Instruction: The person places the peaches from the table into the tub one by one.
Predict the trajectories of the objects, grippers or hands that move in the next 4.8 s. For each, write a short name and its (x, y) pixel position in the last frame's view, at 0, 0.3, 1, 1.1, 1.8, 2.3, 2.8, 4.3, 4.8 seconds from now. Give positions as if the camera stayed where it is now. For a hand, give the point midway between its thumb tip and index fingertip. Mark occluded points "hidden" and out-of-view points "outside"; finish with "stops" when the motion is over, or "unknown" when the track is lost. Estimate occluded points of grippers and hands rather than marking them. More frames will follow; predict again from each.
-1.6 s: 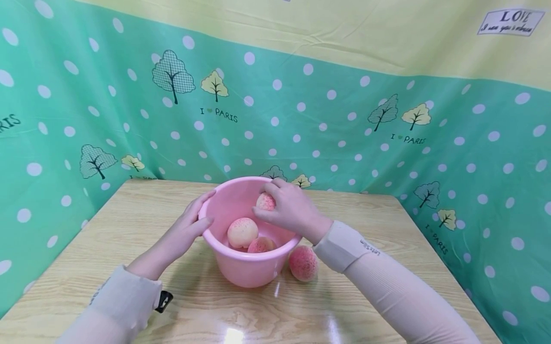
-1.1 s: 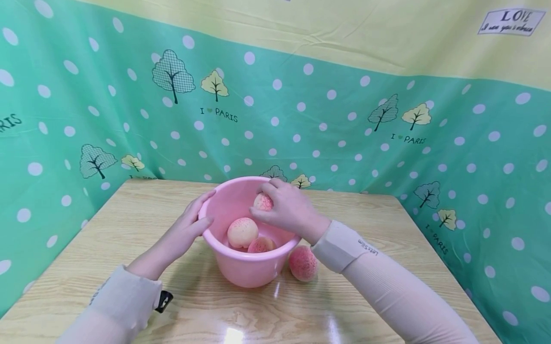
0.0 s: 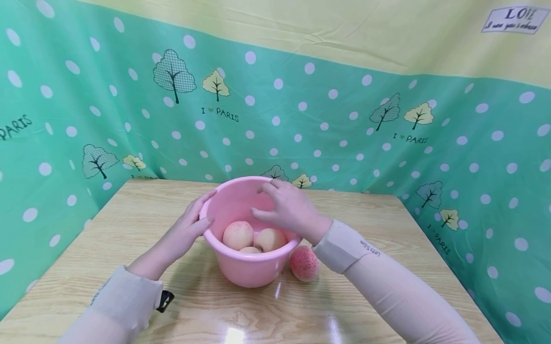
right hand: (251, 204) (252, 205) (258, 206) (260, 206) (269, 211) (276, 213) (282, 215) (298, 224) (303, 228)

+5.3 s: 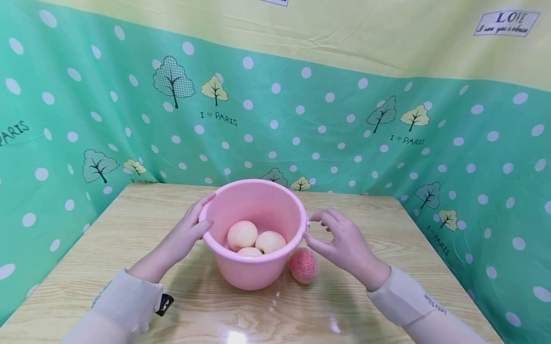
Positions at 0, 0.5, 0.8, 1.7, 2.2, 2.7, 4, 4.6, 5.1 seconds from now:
right hand: (304, 232) (306, 232) (307, 234) (303, 244) (303, 248) (301, 249) (291, 256) (289, 260) (285, 259)

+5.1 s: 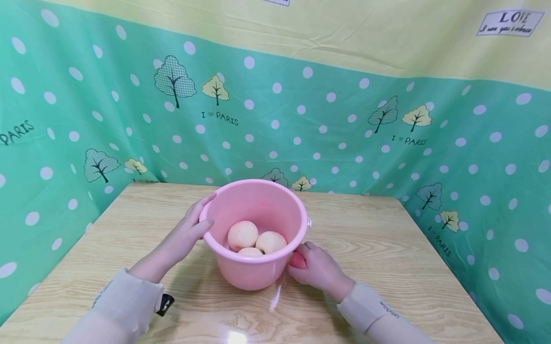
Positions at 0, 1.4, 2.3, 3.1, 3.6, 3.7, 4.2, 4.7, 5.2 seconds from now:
reddish-pink peach: (299, 264) (300, 264) (307, 267) (314, 271) (322, 265) (322, 265) (326, 258) (329, 252) (327, 249)
right hand: (286, 259) (288, 263) (297, 269) (303, 273) (309, 267) (310, 266) (312, 260) (314, 252) (313, 247)

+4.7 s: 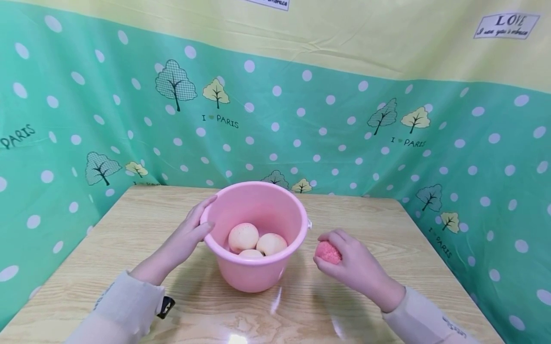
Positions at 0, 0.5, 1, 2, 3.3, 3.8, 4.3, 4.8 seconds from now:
reddish-pink peach: (329, 253) (328, 250) (327, 242) (324, 225) (299, 212) (286, 213) (274, 217) (264, 221)
right hand: (315, 253) (313, 248) (314, 240) (309, 224) (285, 211) (272, 213) (260, 219) (250, 223)

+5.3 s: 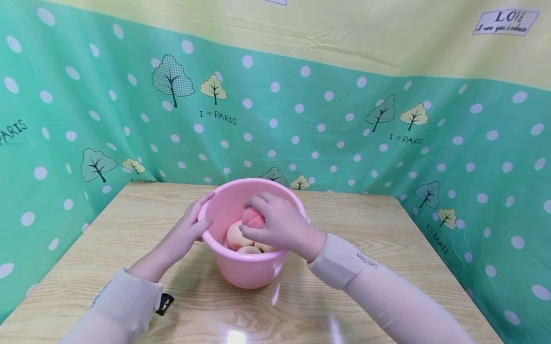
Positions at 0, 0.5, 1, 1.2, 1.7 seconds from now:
reddish-pink peach: (254, 219) (246, 218) (239, 217) (238, 217) hidden
right hand: (241, 221) (231, 219) (225, 218) (224, 219) unknown

